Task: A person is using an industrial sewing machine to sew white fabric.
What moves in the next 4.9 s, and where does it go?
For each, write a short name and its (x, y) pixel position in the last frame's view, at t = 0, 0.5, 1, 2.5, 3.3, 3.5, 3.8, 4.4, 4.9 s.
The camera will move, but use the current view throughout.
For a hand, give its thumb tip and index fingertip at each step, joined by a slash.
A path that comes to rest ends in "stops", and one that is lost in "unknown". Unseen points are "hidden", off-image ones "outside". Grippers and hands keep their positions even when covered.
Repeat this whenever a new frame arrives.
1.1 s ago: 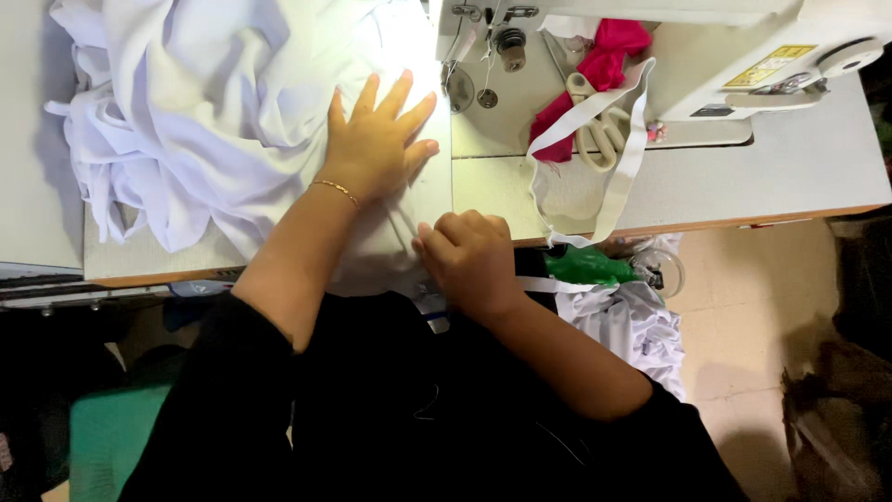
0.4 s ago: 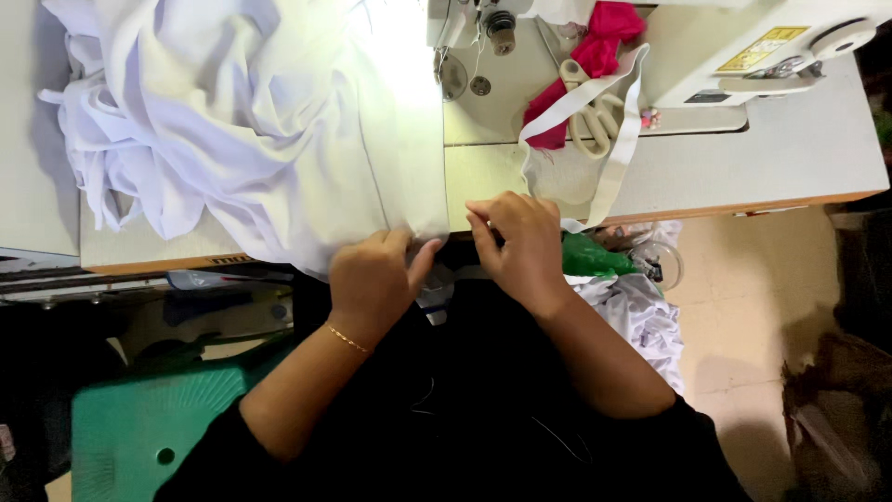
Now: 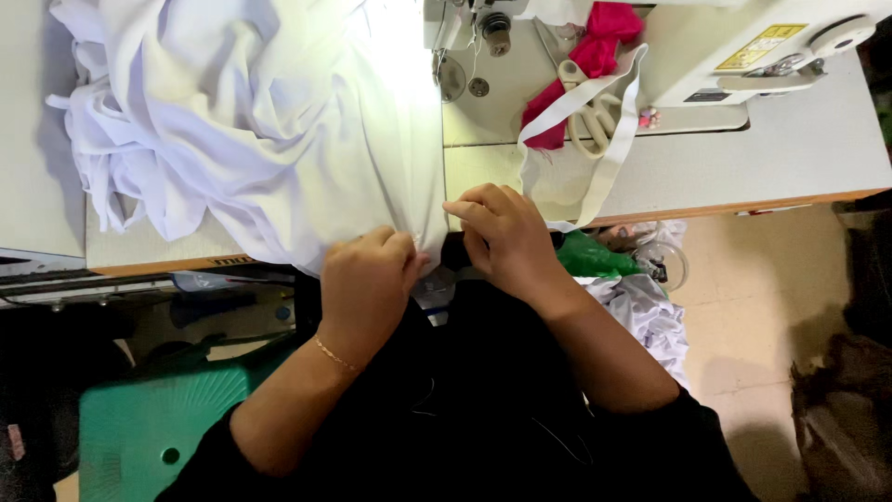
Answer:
white fabric garment: (258, 123) (259, 120) (259, 123) (258, 135) (259, 112) (257, 110) (255, 98) stops
left hand: (424, 260)/(404, 264) (434, 260)/(407, 250) (356, 206)/(342, 155) (412, 228)/(392, 165) (423, 218)/(417, 171) (439, 216)/(431, 158) (423, 222)/(418, 164) (422, 207)/(418, 150) (422, 166)/(417, 112)
right hand: (466, 223)/(450, 213) (457, 234)/(443, 231) (453, 249)/(440, 239) (451, 263)/(443, 255) (453, 255)/(447, 215) (445, 267)/(442, 223) (436, 272)/(433, 226) (437, 262)/(434, 209) (426, 225)/(434, 168)

